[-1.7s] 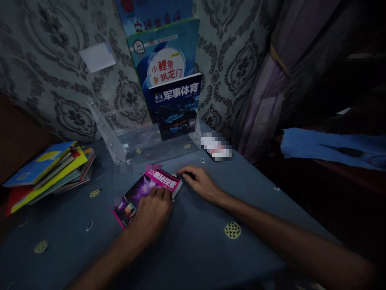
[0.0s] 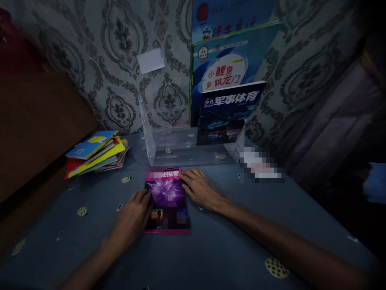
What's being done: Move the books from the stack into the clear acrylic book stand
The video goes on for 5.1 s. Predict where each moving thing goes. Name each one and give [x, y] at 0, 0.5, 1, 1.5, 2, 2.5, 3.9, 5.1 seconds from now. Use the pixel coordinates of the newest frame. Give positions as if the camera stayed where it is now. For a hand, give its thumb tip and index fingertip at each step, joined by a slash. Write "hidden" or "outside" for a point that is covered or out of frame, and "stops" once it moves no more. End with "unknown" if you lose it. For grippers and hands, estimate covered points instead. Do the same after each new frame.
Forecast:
left hand: [150, 203]/[152, 195] [150, 193]/[153, 186] [167, 229]/[170, 210] [166, 225]/[169, 213] [175, 184]/[180, 177] [177, 176]/[181, 169] [153, 181]/[159, 174] [152, 181]/[155, 177]
right hand: [182, 184]/[176, 179] [182, 180]/[175, 174] [182, 181]/[176, 173] [183, 182]/[175, 176] [181, 190]/[176, 183] [181, 191]/[175, 184] [168, 201]/[167, 184] [129, 252]/[121, 254]

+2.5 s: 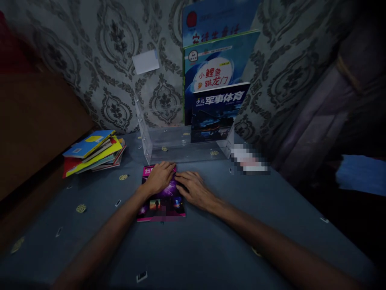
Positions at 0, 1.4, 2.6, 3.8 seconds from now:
pink and purple book: [161, 193] [160, 189] [160, 189] [154, 197]
left hand: [173, 172]/[177, 165] [151, 177]/[156, 171] [149, 177]/[152, 173] [156, 187]/[152, 179]
right hand: [177, 186]/[171, 179] [164, 194]/[163, 180] [129, 236]/[121, 239] [174, 190]/[165, 186]

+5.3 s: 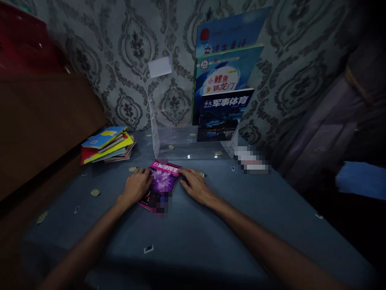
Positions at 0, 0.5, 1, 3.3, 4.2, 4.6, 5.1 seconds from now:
pink and purple book: [160, 186] [161, 187] [160, 191] [176, 178] [182, 184] [179, 183] [177, 172]
left hand: [153, 177]/[152, 175] [151, 175]/[151, 172] [150, 172]/[151, 170] [152, 186]/[156, 184] [189, 190]/[172, 157] [187, 191]/[174, 156] [192, 189]/[181, 165]
right hand: [182, 181]/[176, 171] [181, 183]/[172, 174] [175, 185]/[171, 175] [191, 159]/[183, 162] [189, 172]/[182, 168] [187, 175]/[179, 169] [194, 161]/[182, 158]

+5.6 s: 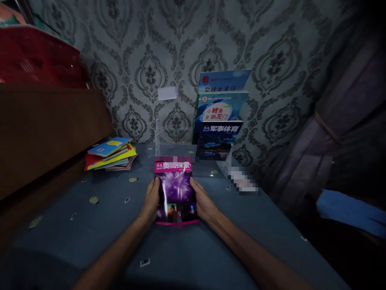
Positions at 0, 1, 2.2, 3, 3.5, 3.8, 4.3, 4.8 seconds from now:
pink and purple book: [175, 190] [187, 181] [180, 196] [183, 204] [193, 192] [195, 182] [215, 149] [228, 125]
left hand: [158, 175]/[162, 176] [167, 158]/[174, 161] [206, 203]/[201, 193] [190, 185]/[187, 182] [188, 169]/[185, 171] [183, 162]/[180, 165] [198, 141]/[198, 141] [211, 120]/[208, 118]
right hand: [188, 178]/[183, 178] [205, 164]/[194, 165] [208, 189]/[201, 190] [204, 192]/[201, 191] [217, 179]/[212, 179] [212, 181]/[209, 184] [231, 155]/[225, 157] [245, 126]/[235, 125]

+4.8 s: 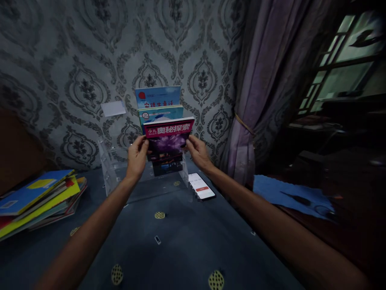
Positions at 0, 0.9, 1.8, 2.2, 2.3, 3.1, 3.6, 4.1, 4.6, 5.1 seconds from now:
pink and purple book: [168, 142] [168, 153] [167, 152] [168, 154] stops
blue book with yellow heart: [35, 191] [35, 191] [35, 191] [35, 191] [35, 191] [35, 191] [35, 191] [31, 188] [35, 217] [82, 243]
left hand: [150, 139]/[150, 136] [152, 153]/[153, 154] [151, 151]/[152, 153] [151, 152]/[152, 154] [151, 152]/[152, 154] [152, 156]/[151, 157] [79, 180]/[79, 180] [33, 199]/[35, 200] outside/[24, 239] outside/[70, 271]
right hand: [184, 140]/[178, 139] [184, 152]/[182, 147] [184, 152]/[180, 150] [184, 151]/[180, 150] [184, 151]/[180, 150] [144, 235]/[134, 241] [136, 260]/[121, 270] [140, 251]/[131, 264] [137, 251]/[126, 261] unknown

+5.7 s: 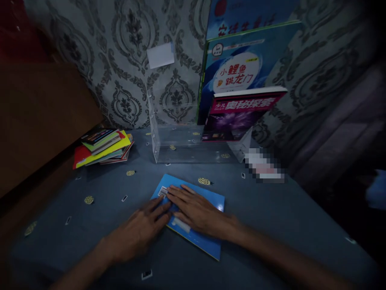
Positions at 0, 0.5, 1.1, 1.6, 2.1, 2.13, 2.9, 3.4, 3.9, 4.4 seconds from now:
blue book with yellow heart: [189, 213] [187, 211] [188, 212] [186, 209] [197, 183] [196, 180] [190, 199] stops
left hand: [156, 230]/[174, 217] [183, 221]/[188, 205] [176, 208]/[179, 192] [180, 231]/[190, 219] [173, 181]/[171, 190] [173, 177]/[170, 188] [172, 178]/[174, 177] [174, 178]/[177, 171] [174, 197]/[178, 187] [180, 216]/[187, 205]
right hand: [173, 214]/[163, 195] [211, 210]/[202, 191] [211, 211]/[203, 192] [214, 209]/[205, 199] [214, 195]/[207, 188] [213, 193]/[207, 187] [198, 180]/[192, 176] [196, 180]/[188, 173] [202, 181]/[192, 173] [202, 176]/[194, 169]

